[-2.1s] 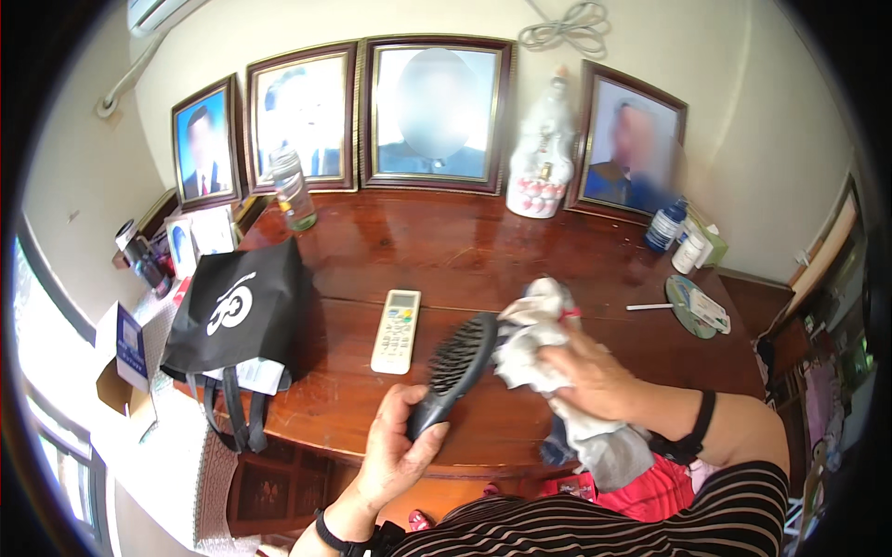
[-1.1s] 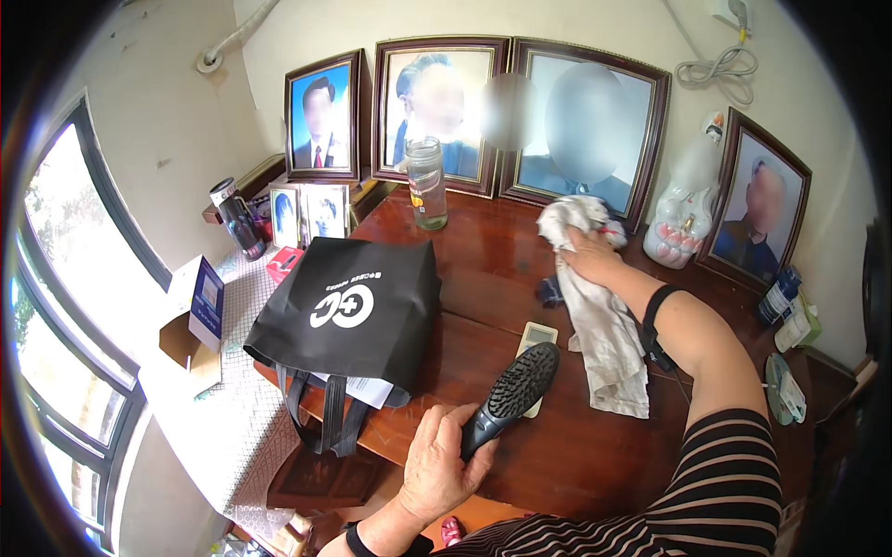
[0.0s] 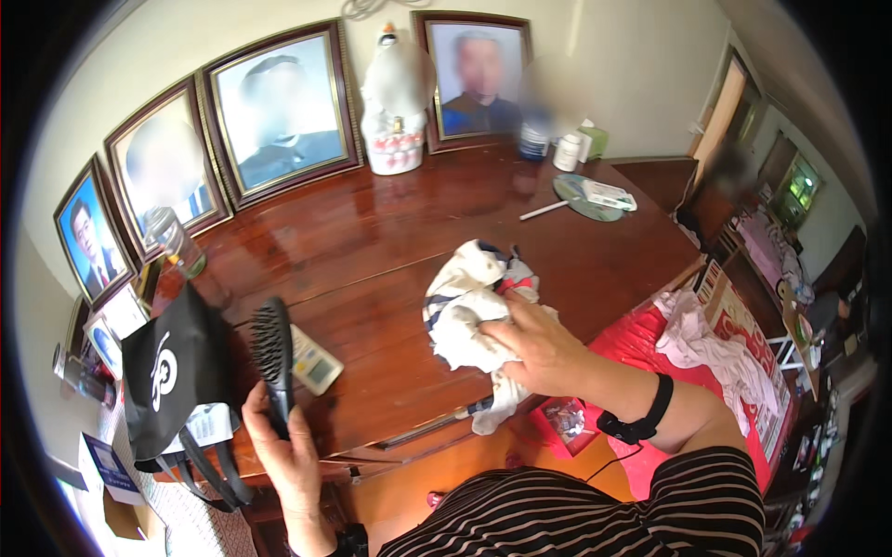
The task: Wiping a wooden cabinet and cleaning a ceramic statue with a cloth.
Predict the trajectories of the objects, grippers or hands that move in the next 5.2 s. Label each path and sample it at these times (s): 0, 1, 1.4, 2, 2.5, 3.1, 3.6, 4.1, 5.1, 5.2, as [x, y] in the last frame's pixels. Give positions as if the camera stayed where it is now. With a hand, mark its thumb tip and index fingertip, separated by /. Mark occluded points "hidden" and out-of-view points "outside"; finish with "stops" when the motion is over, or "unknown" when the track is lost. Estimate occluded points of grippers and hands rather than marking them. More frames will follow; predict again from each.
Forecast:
black hairbrush: [275, 362] [481, 272] [500, 259] stops
white cloth with navy stripes: [481, 320] [639, 269] [572, 323] [378, 425] [479, 420] [555, 363] [573, 397] [348, 414] [326, 304] [315, 332]
white remote control: [309, 359] [309, 359] [309, 359] [281, 315] [352, 276] [418, 297] stops
left hand: [291, 412]/[264, 386] [486, 300]/[468, 274] [437, 304]/[399, 277] [308, 339]/[295, 309] [366, 315]/[363, 289] [413, 335]/[394, 294] [250, 459]/[206, 451] [256, 400]/[204, 366] [199, 447]/[186, 439] [191, 452]/[180, 444]
right hand: [503, 366]/[484, 327] [649, 302]/[652, 270] [587, 352]/[589, 333] [432, 462]/[418, 460] [509, 418]/[504, 413] [578, 370]/[574, 361] [606, 385]/[577, 354] [376, 418]/[324, 373] [296, 280]/[287, 249] [286, 316]/[272, 280]

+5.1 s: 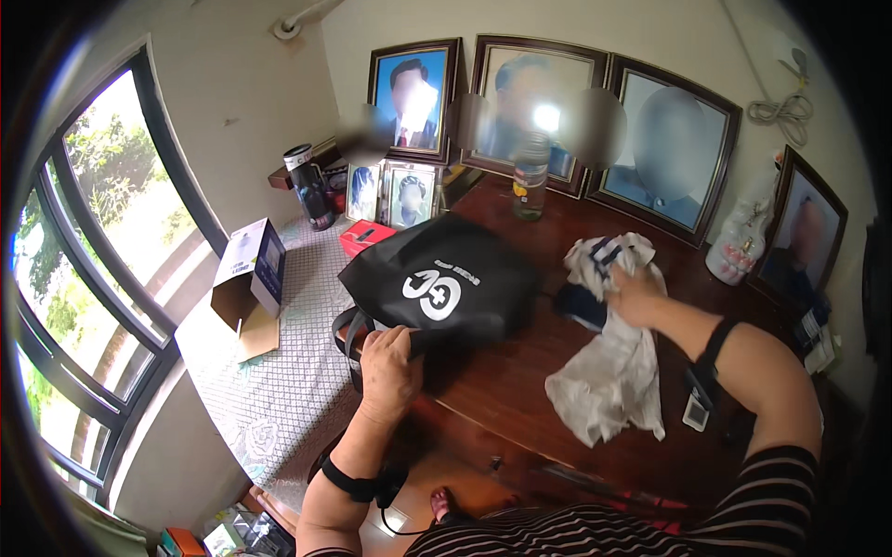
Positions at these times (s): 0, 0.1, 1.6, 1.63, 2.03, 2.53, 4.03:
white cloth with navy stripes: [610, 334] [596, 351] [599, 403] [599, 412] [531, 448] [532, 476] [460, 208]
black tote bag with white logo: [443, 287] [442, 288] [491, 303] [498, 305] [544, 313] [547, 322] [547, 322]
left hand: [423, 350]/[419, 336] [411, 348]/[411, 334] [547, 317]/[543, 321] [558, 312]/[553, 316] [613, 352]/[607, 342] [389, 432]/[396, 423] [473, 187]/[470, 162]
right hand: [607, 298]/[612, 266] [588, 320]/[592, 282] [627, 445]/[617, 404] [630, 457]/[617, 417] [557, 478]/[530, 462] [556, 493]/[528, 487] [597, 456]/[594, 449]

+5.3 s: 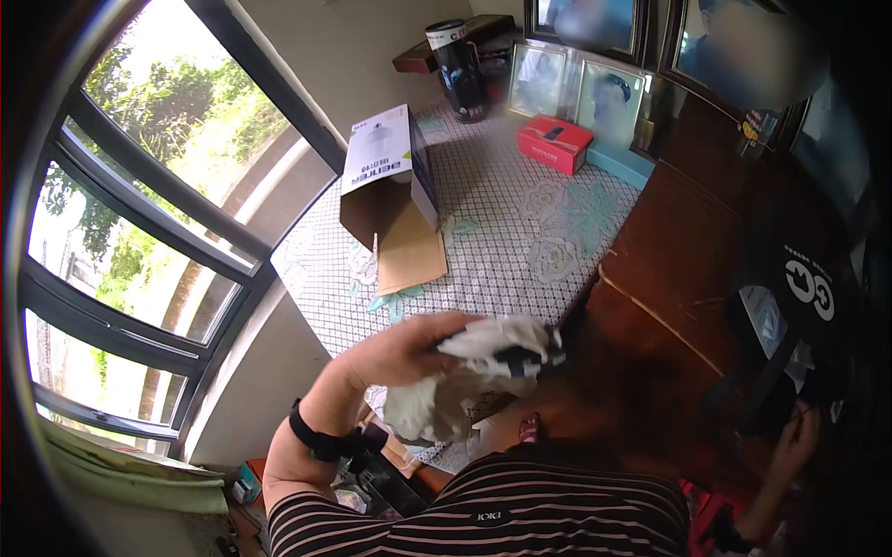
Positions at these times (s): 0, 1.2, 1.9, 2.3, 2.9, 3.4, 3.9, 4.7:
white cloth with navy stripes: [471, 365] [613, 338] [671, 448] [625, 334] [612, 362] [597, 408] [652, 459] [711, 425]
left hand: [459, 367]/[490, 322] [595, 303]/[563, 271] [664, 426]/[673, 411] [637, 325]/[620, 308] [613, 346]/[589, 329] [607, 389]/[605, 369] [662, 444]/[666, 417] [709, 418]/[716, 405]
right hand: [798, 420]/[801, 403] [800, 434]/[801, 429] [796, 433]/[803, 425] [797, 430]/[802, 421] [805, 430]/[807, 423] [803, 424]/[805, 424] [803, 435]/[803, 433] [824, 465]/[825, 464]

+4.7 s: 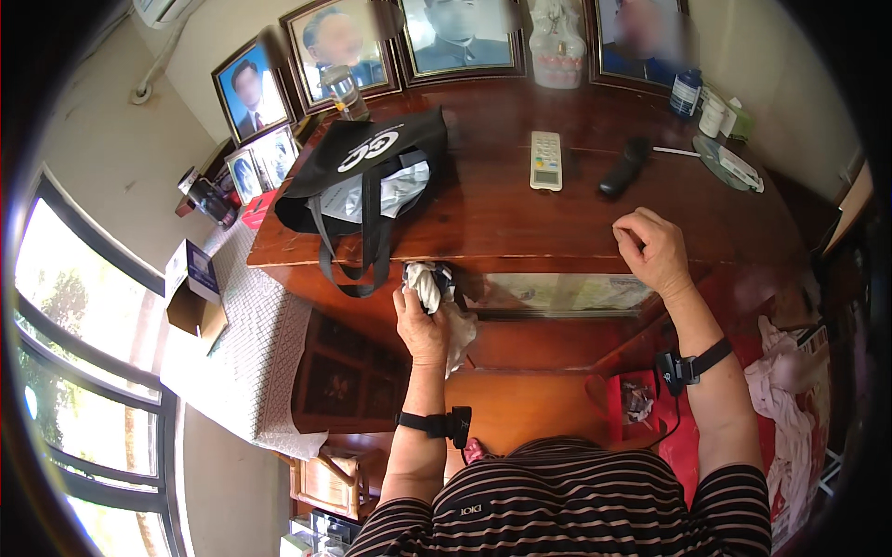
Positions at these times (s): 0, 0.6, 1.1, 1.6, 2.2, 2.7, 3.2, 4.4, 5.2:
white cloth with navy stripes: [439, 306] [454, 310] [463, 322] [511, 312] [644, 298] [705, 350] [752, 331] [623, 361] [593, 377]
left hand: [434, 303]/[418, 289] [432, 295]/[414, 274] [439, 293]/[421, 270] [485, 291]/[463, 269] [631, 298]/[637, 292] [713, 337]/[721, 304] [696, 257]/[698, 227] [663, 270]/[662, 229] [663, 273]/[664, 233]
right hand: [623, 231]/[622, 228] [623, 232]/[625, 232] [624, 232]/[625, 233] [614, 235]/[619, 238] [677, 336]/[679, 324] [705, 390]/[734, 322] [783, 306]/[793, 299] [626, 353]/[645, 338] [606, 365]/[630, 350]

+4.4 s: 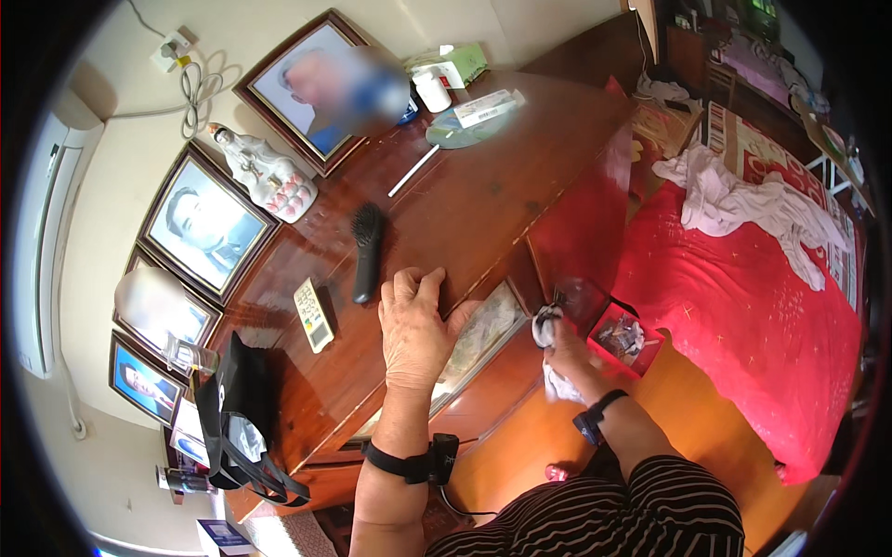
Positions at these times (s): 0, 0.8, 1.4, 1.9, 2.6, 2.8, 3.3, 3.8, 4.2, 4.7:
white cloth with navy stripes: [556, 355] [551, 380] [606, 178] [595, 280] [613, 249] [597, 263] [543, 281] [524, 378] [443, 419] [388, 488]
left hand: [472, 307]/[439, 275] [473, 311]/[441, 279] [464, 314]/[431, 284] [472, 324]/[423, 302] [476, 317]/[439, 280] [475, 313]/[438, 281] [484, 296]/[447, 270] [509, 358]/[481, 323] outside/[451, 551] outside
right hand: [552, 346]/[556, 320] [553, 361]/[561, 331] [611, 172]/[640, 149] [603, 254]/[609, 242] [615, 184]/[621, 171] [585, 184]/[600, 172] [539, 243]/[559, 222] [476, 328]/[469, 302] [418, 397]/[404, 366] [372, 487]/[345, 466]

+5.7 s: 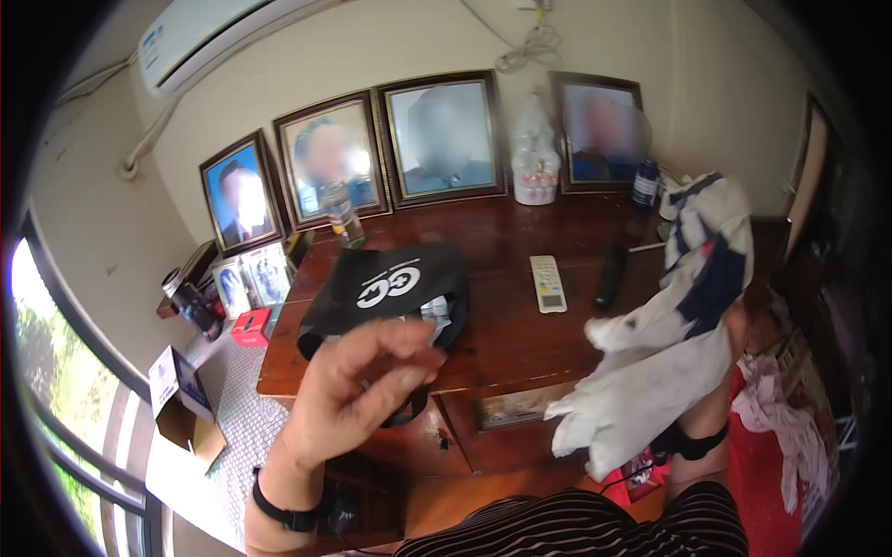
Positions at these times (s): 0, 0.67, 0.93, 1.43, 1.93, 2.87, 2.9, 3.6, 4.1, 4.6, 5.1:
white cloth with navy stripes: [669, 327] [687, 280] [671, 307] [672, 304] [672, 303] [671, 303] [672, 303] [733, 266] [738, 255] [738, 277] [746, 201]
white ceramic statue: [534, 150] [534, 150] [534, 150] [534, 150] [534, 151] [553, 132] [560, 129] [681, 215] [706, 233] stops
left hand: [417, 377]/[426, 331] [526, 126]/[521, 132] [519, 150]/[496, 144] [531, 162]/[499, 151] [534, 164]/[503, 161] [553, 155]/[532, 133] [557, 151]/[537, 130] [674, 258]/[651, 220] [704, 275]/[683, 233] [703, 276]/[675, 233] [706, 279]/[674, 231]
right hand: [719, 285]/[703, 228] [686, 255]/[682, 222] [669, 290]/[659, 267] [666, 295]/[656, 273] [668, 294]/[657, 271] [666, 291]/[656, 269] [666, 290]/[657, 268] [750, 248]/[751, 220] [745, 197]/[739, 178] [740, 247]/[739, 225] [730, 151]/[717, 128]

